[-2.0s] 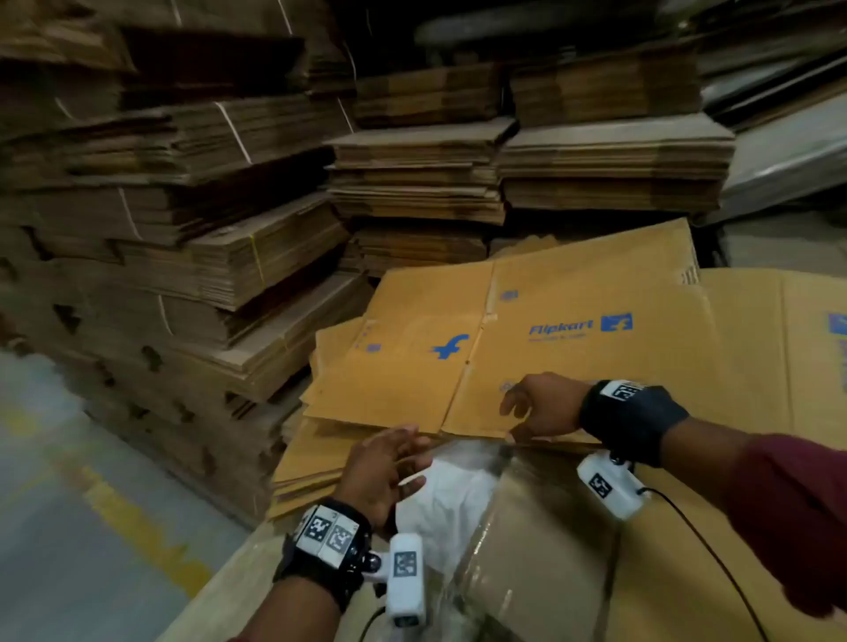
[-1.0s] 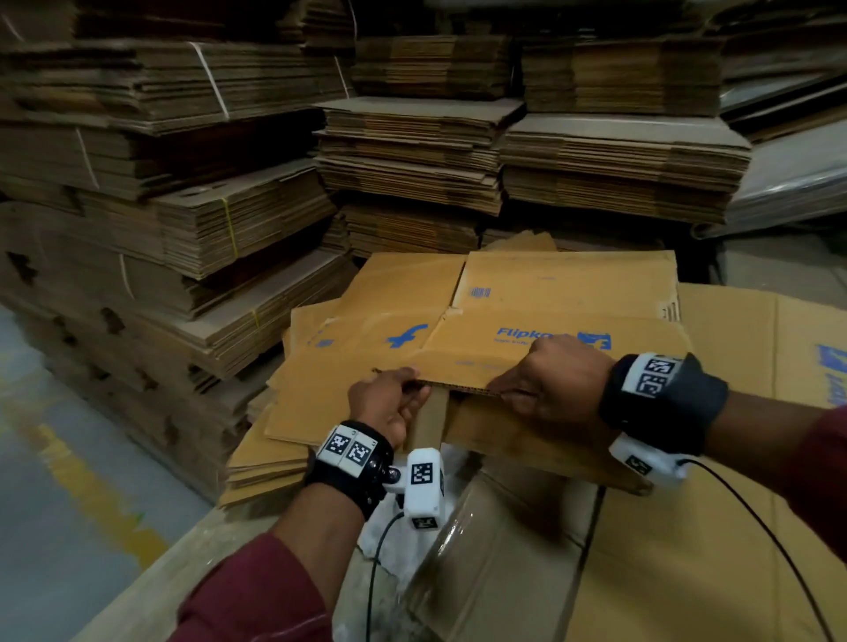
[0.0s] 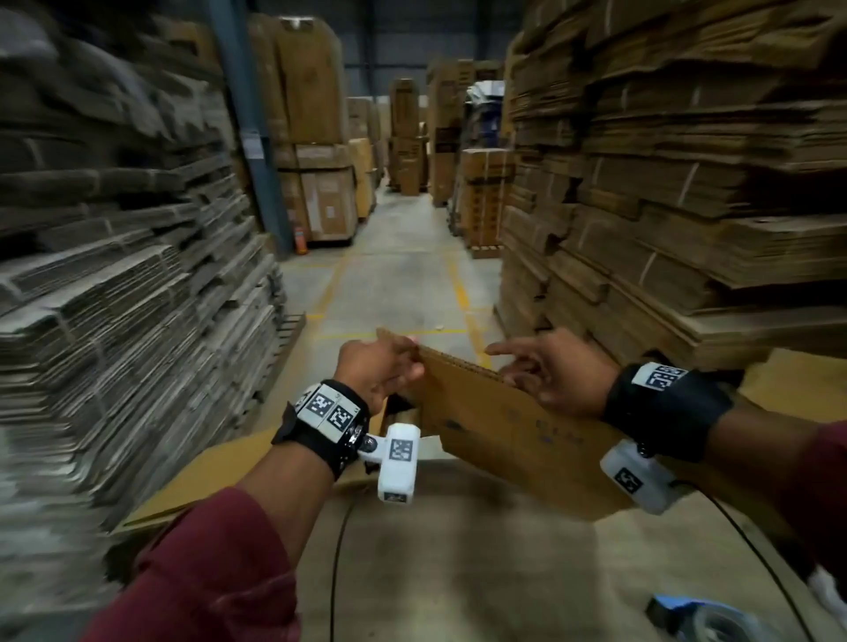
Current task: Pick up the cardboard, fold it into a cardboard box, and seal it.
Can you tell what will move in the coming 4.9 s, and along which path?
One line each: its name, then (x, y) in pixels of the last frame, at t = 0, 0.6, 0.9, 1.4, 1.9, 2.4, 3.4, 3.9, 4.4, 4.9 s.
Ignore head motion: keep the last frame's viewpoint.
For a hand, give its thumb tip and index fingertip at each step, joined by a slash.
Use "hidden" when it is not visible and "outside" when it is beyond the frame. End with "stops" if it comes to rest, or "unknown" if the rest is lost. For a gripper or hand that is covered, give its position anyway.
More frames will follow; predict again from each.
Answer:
brown Flipkart cardboard box: (496, 437) (365, 496) (382, 470) (363, 469) (343, 508) (346, 533) (370, 538) (366, 531) (397, 555) (392, 528)
left hand: (413, 344)/(412, 349) (358, 447)/(290, 428) (315, 511)/(309, 513) (204, 377)/(194, 351) (236, 435)/(230, 430) (253, 502)/(239, 522) (328, 543)/(322, 547) (236, 513)/(252, 539) outside/(258, 604) (355, 408)/(331, 355)
right hand: (510, 376)/(486, 346) (409, 401)/(397, 386) (443, 356)/(438, 348) (483, 381)/(475, 375) (432, 505)/(396, 483) (418, 510)/(386, 511) (454, 561)/(431, 525) (401, 508)/(402, 458) (432, 565)/(429, 524) (436, 560)/(434, 530)

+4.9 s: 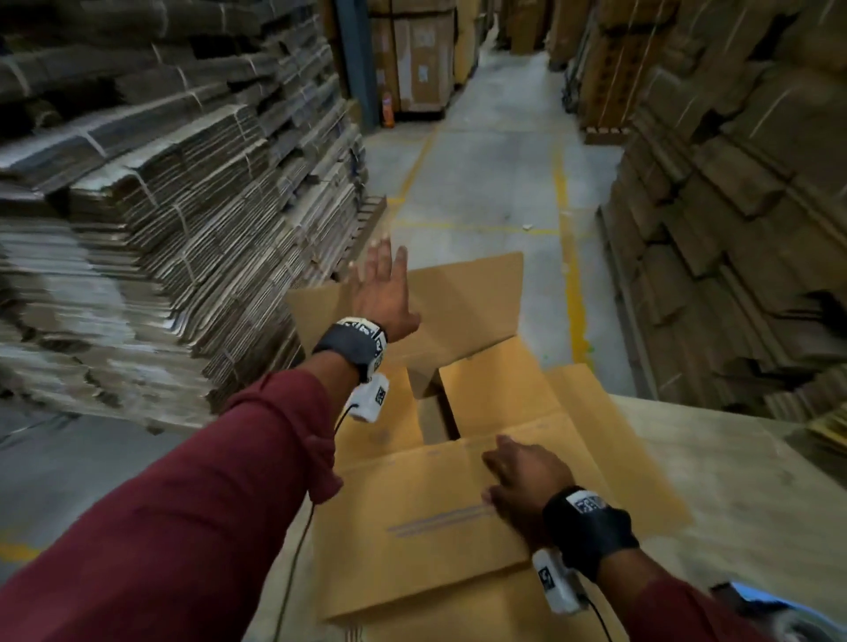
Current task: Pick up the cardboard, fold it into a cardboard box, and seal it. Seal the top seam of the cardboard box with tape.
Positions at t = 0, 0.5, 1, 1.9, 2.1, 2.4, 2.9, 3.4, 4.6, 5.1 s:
brown Flipkart cardboard box: (443, 450) (445, 450) (465, 456) (480, 459) (484, 462) (487, 456) (495, 462) (488, 442) (497, 443) (497, 443)
blue tape dispenser with clear tape roll: (774, 613) (774, 613) (774, 613) (834, 597) outside outside (479, 405) (421, 403) (373, 413) (380, 413)
left hand: (419, 316)/(397, 250) (485, 461)/(467, 421) (529, 483)/(505, 424) (572, 476)/(542, 429) (582, 477)/(549, 431) (575, 482)/(546, 432) (414, 494)/(407, 444) (391, 448)/(393, 424) (332, 412)/(334, 414) (350, 412)/(349, 415)
right hand: (486, 491)/(488, 458) (552, 457)/(586, 424) (646, 493)/(641, 517) (826, 589)/(840, 576) outside outside (500, 417)/(480, 389) (433, 418)/(427, 382) (391, 444)/(383, 388) (400, 440)/(378, 404)

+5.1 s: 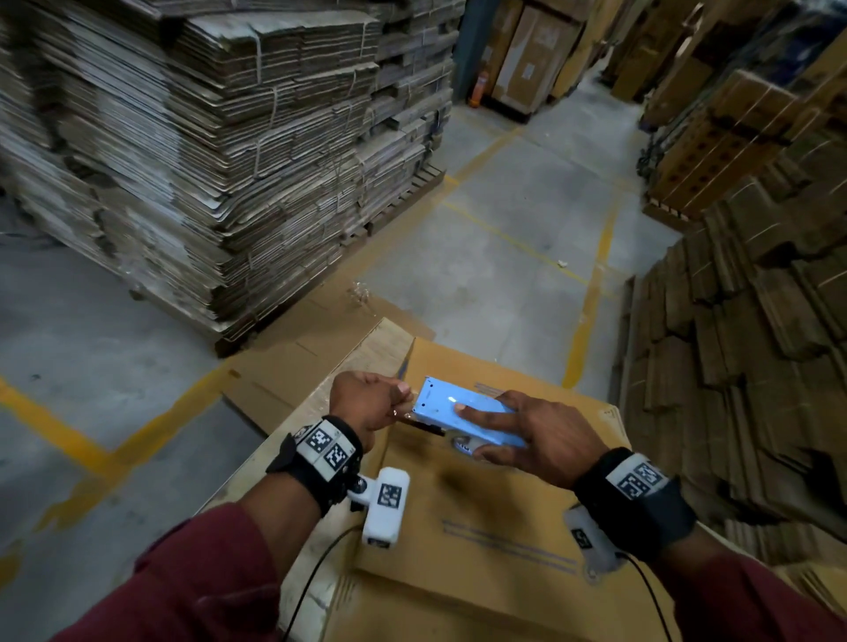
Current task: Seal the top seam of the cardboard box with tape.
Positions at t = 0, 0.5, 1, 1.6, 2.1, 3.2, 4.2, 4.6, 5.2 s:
blue tape dispenser with clear tape roll: (466, 417) (476, 417) (519, 439) (478, 443) (478, 436) (478, 436) (478, 444) (501, 445) (553, 458)
left hand: (403, 391)/(401, 392) (404, 390)/(398, 388) (370, 391)/(369, 390) (355, 415)/(359, 416) (383, 424)/(374, 438) (348, 376)/(388, 395) (446, 522)/(433, 413) (442, 534)/(432, 420) (442, 540)/(441, 423)
right hand: (474, 451)/(455, 403) (490, 449)/(467, 408) (531, 467)/(509, 431) (495, 462)/(470, 436) (397, 477)/(389, 438) (414, 496)/(381, 456) (495, 459)/(466, 415) (514, 459)/(485, 430) (564, 475)/(536, 438)

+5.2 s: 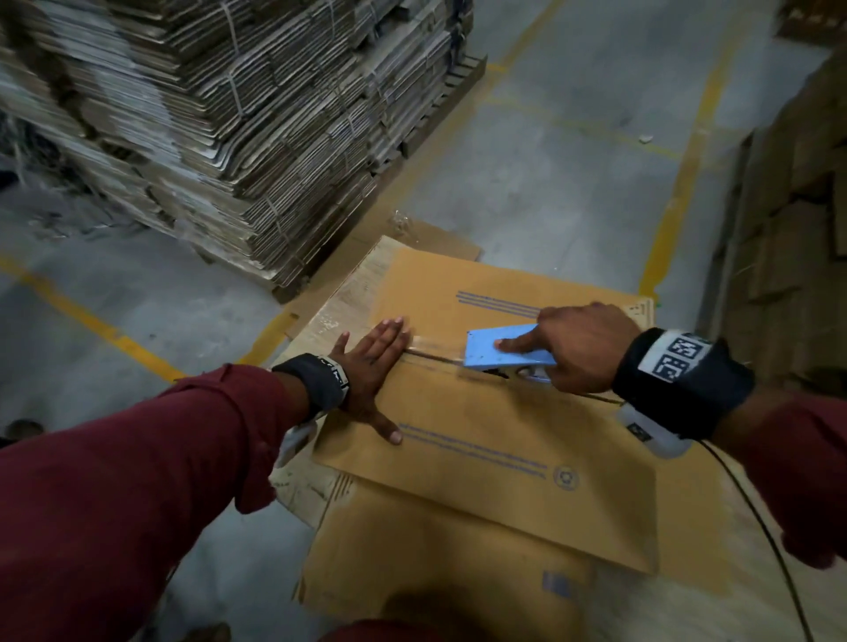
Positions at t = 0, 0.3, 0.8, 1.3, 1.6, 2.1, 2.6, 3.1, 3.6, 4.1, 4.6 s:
brown Flipkart cardboard box: (503, 384) (496, 386) (472, 381) (430, 370) (419, 368) (420, 375) (427, 368) (424, 369) (420, 365) (422, 365) (428, 365)
blue tape dispenser with clear tape roll: (510, 352) (555, 376) (520, 376) (458, 366) (454, 362) (485, 371) (594, 394) (581, 405) (588, 407) (625, 414) (678, 427)
left hand: (399, 440)/(406, 330) (395, 436)/(404, 328) (470, 446)/(443, 347) (434, 452)/(431, 347) (423, 448)/(415, 351) (424, 449)/(416, 352) (426, 449)/(423, 353) (429, 450)/(424, 352) (597, 474)/(531, 374) (573, 460)/(537, 375) (575, 464)/(541, 379)
right hand: (520, 369)/(492, 333) (567, 398)/(539, 359) (531, 395)/(507, 364) (472, 384)/(463, 364) (475, 375)/(451, 348) (500, 386)/(474, 353) (609, 414)/(579, 372) (595, 425)/(572, 385) (600, 427)/(575, 388) (646, 433)/(615, 394) (706, 455)/(667, 407)

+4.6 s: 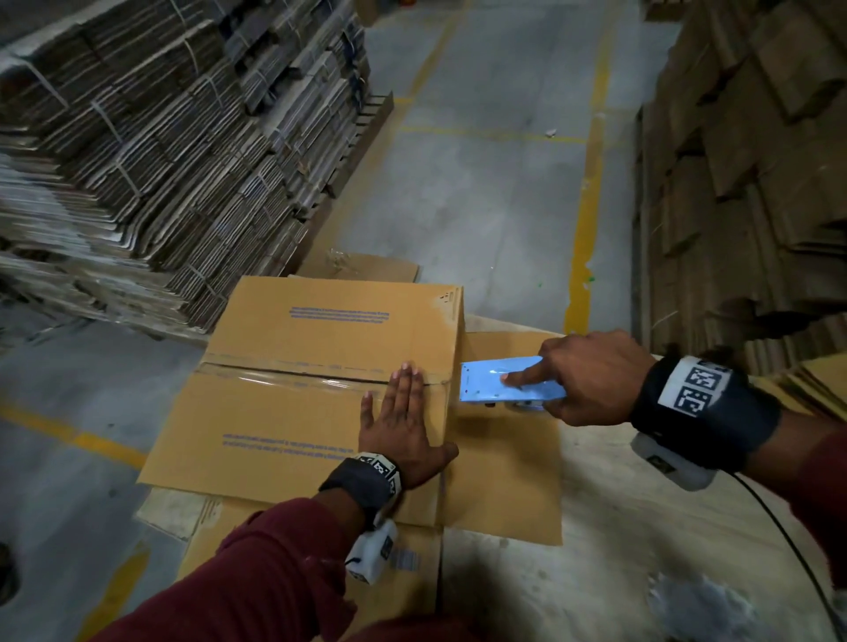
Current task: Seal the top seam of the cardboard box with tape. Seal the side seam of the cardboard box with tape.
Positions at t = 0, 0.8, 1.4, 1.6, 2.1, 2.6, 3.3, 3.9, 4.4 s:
brown Flipkart cardboard box: (324, 384) (340, 376) (348, 377) (361, 381) (358, 384) (380, 384) (418, 370) (424, 370) (410, 376)
blue tape dispenser with clear tape roll: (511, 383) (561, 378) (513, 400) (502, 403) (569, 441) (553, 424) (591, 419) stops
left hand: (456, 441)/(415, 371) (462, 443)/(419, 370) (462, 448)/(456, 375) (461, 447)/(457, 375) (463, 480)/(459, 420) (473, 443)/(454, 366) (499, 415)/(470, 379) (486, 411)/(479, 375) (481, 416)/(468, 379)
right hand: (528, 401)/(498, 367) (592, 394)/(555, 365) (535, 415)/(510, 392) (521, 400)/(504, 392) (572, 434)/(573, 428) (550, 401)/(547, 386) (466, 395)/(465, 392) (488, 401)/(481, 397) (466, 401)/(464, 409)

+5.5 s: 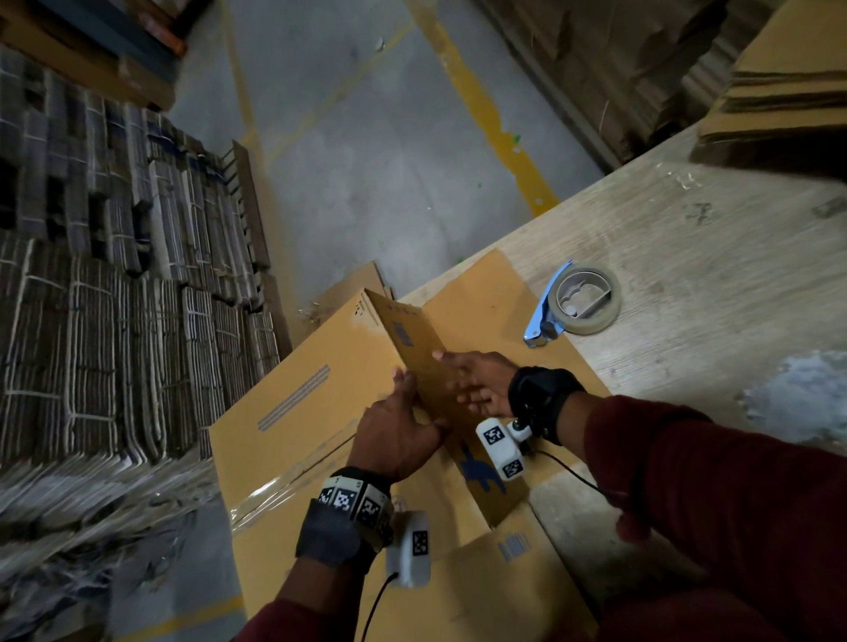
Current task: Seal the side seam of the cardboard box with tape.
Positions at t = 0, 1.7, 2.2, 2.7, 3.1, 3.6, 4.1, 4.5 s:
brown Flipkart cardboard box: (355, 434) (359, 444) (358, 442) (353, 443) (337, 461) (255, 516) (226, 542) (225, 530)
left hand: (449, 422)/(420, 366) (448, 428)/(411, 373) (453, 428)/(408, 371) (449, 425)/(409, 372) (448, 429)/(408, 371) (210, 514)/(215, 465) (172, 577)/(183, 560) (177, 537)/(236, 505)

